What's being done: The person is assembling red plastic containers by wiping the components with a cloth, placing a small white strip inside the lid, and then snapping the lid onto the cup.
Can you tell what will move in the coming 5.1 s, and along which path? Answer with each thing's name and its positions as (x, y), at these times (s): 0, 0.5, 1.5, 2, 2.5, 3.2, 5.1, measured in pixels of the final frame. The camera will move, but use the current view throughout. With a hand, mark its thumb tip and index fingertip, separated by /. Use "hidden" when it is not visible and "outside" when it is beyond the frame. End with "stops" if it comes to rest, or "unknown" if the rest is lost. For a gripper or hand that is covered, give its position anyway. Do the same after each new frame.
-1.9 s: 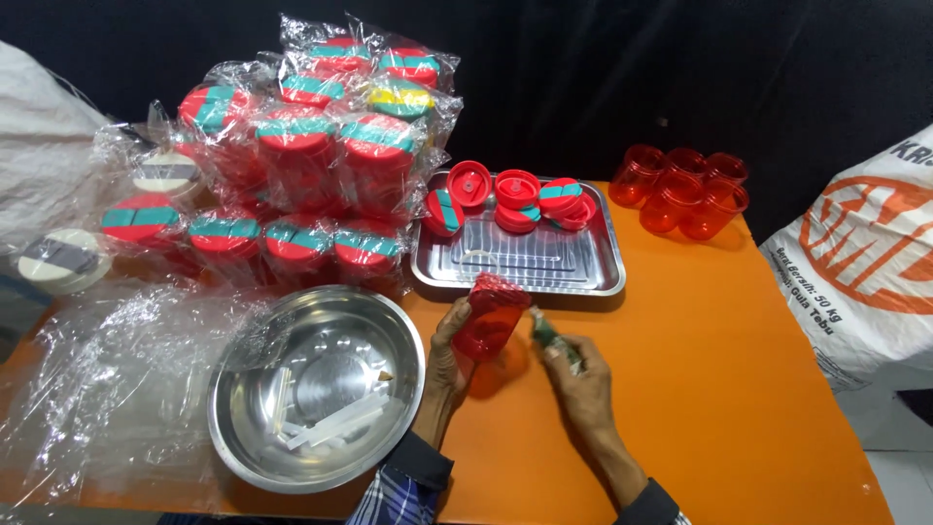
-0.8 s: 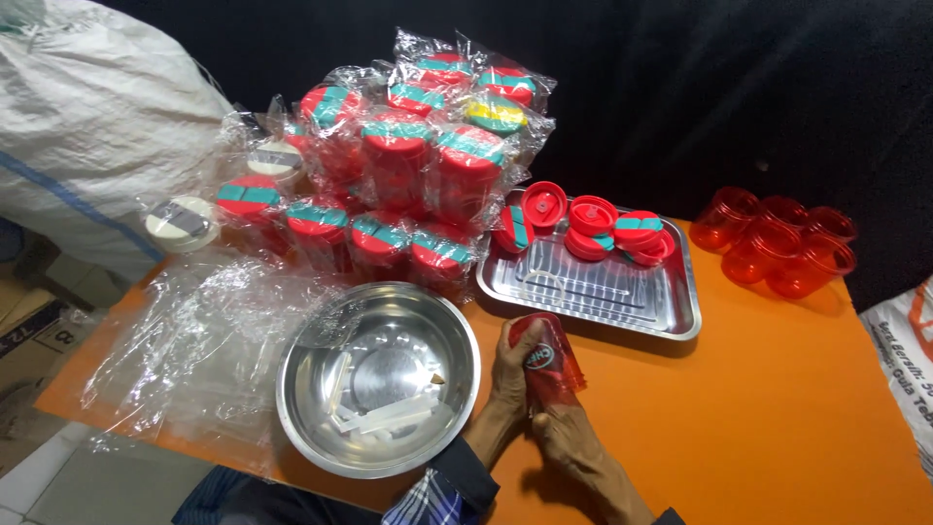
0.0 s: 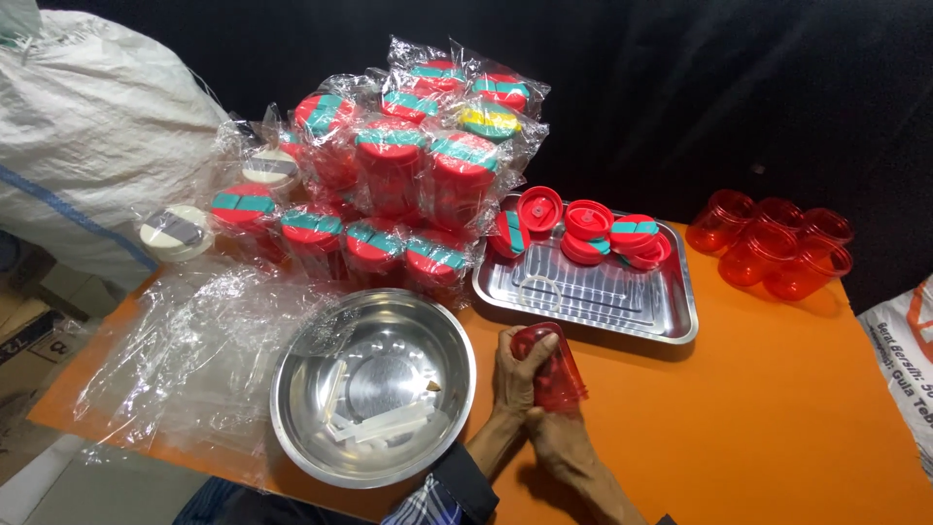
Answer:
translucent red plastic cup: (550, 367) (557, 363) (553, 366) (547, 363) (543, 363) (562, 366) (522, 378)
left hand: (554, 338)/(537, 333) (550, 344)/(547, 329) (550, 334)/(538, 330) (528, 329)/(526, 329) (522, 326)/(527, 327) (555, 342)/(552, 334) (533, 359)/(543, 344)
right hand: (511, 428)/(526, 355) (521, 430)/(541, 353) (527, 416)/(519, 353) (535, 422)/(515, 361) (528, 422)/(516, 370) (521, 418)/(519, 366) (559, 403)/(547, 359)

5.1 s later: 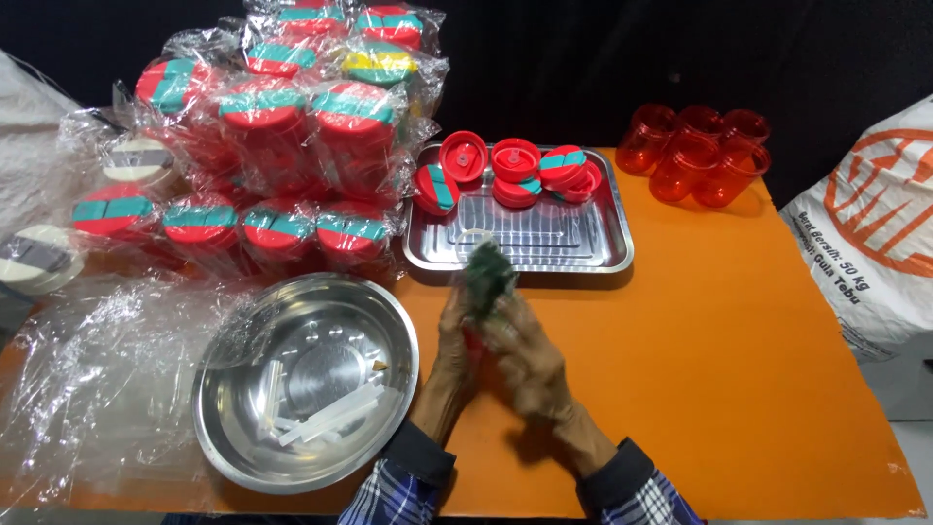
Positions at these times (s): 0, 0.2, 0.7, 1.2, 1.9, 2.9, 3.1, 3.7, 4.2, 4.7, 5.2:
translucent red plastic cup: (475, 332) (484, 333) (492, 338) (503, 344) (490, 268) (495, 268) (498, 319) (508, 347) (490, 296) (508, 327) (530, 310)
green leaf-patterned cloth: (487, 279) (496, 288) (497, 299) (512, 285) (465, 304) (482, 300) (510, 276) (506, 306) (519, 279) (508, 271) (551, 290)
left hand: (483, 312)/(491, 295) (476, 318)/(486, 309) (488, 292)/(501, 285) (505, 298)/(513, 275) (465, 296)/(487, 275) (465, 278)/(487, 274) (475, 287)/(498, 277) (497, 305)/(510, 288) (467, 286)/(482, 275) (509, 312)/(515, 292) (551, 342)/(521, 271)
right hand: (497, 358)/(480, 316) (512, 349)/(503, 300) (504, 321)/(520, 314) (523, 312)/(526, 275) (503, 361)/(490, 302) (492, 361)/(496, 300) (524, 332)/(534, 267) (520, 346)/(520, 289) (519, 309)/(517, 270) (527, 310)/(538, 263) (554, 285)/(533, 278)

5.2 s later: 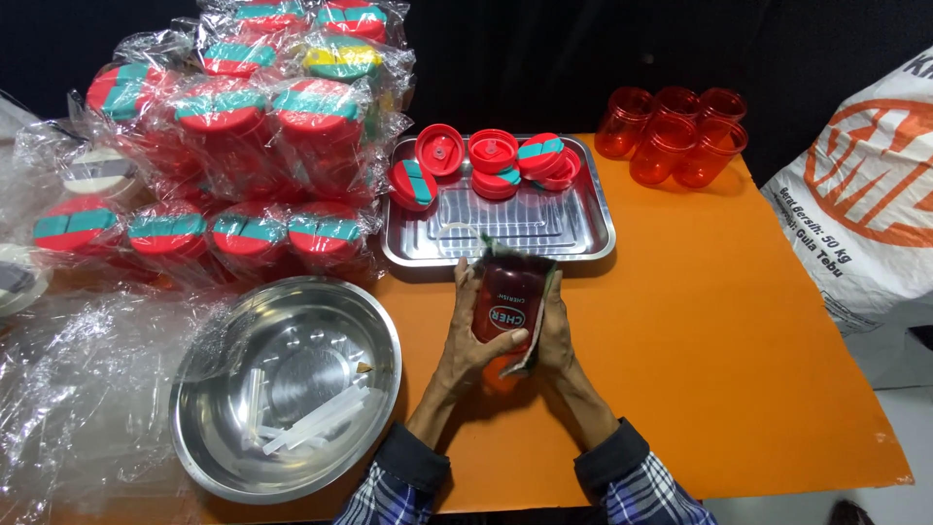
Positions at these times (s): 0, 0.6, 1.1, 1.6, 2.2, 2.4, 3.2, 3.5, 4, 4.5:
translucent red plastic cup: (507, 306) (444, 278) (470, 288) (558, 277) (635, 281) stops
green leaf-patterned cloth: (528, 284) (489, 347) (507, 358) stops
left hand: (529, 337)/(495, 267) (433, 290)/(437, 269) (447, 280)/(461, 271) (480, 291)/(493, 284) (473, 290)/(484, 283) (471, 288)/(484, 282) (464, 292)/(457, 280) (453, 293)/(431, 260) (434, 240)/(410, 197) (435, 243)/(409, 200)
right hand: (528, 280)/(508, 274) (487, 331)/(501, 364) (469, 333)/(501, 265) (538, 295)/(600, 241) (613, 277)/(684, 243) (611, 282)/(677, 248) (575, 290)/(590, 264) (454, 273)/(461, 231) (412, 216)/(411, 161) (413, 203)/(401, 164)

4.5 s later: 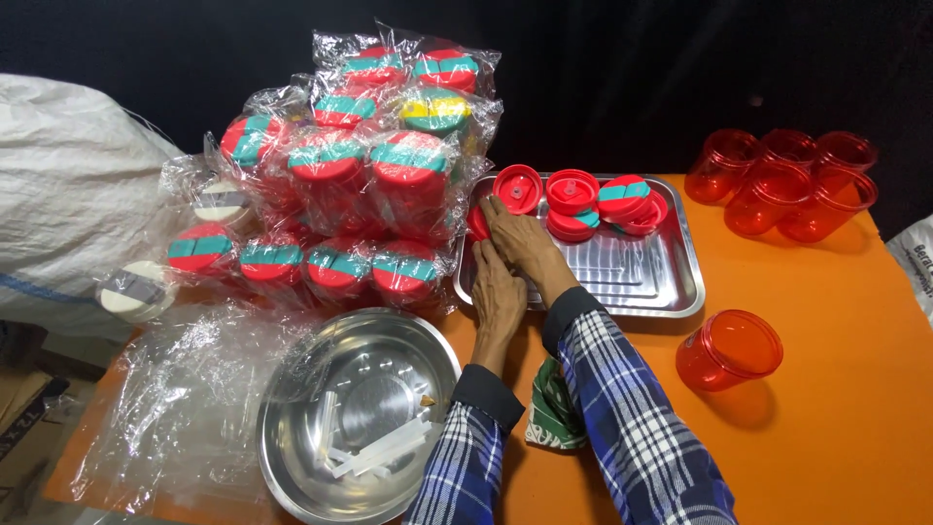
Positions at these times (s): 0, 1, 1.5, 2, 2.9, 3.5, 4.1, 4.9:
green leaf-patterned cloth: (555, 405) (555, 405) (555, 405) (555, 405) (520, 324) (528, 363) (536, 333) (534, 353)
red lid with teal tab: (481, 222) (522, 232) (557, 309) (544, 331) (526, 360) (526, 335) (538, 362) (520, 336)
left hand: (510, 284)/(487, 239) (511, 273)/(491, 238) (575, 335)/(533, 283) (547, 347)/(525, 304) (506, 317)/(535, 308) (506, 311)/(529, 317) (523, 326)/(544, 321) (489, 309)/(519, 316)
right hand: (490, 239)/(482, 200) (506, 252)/(531, 208) (580, 316)/(568, 285) (565, 427)/(603, 372) (534, 358)/(532, 344) (536, 388)/(531, 358) (558, 343)/(559, 341) (534, 373)/(534, 357)

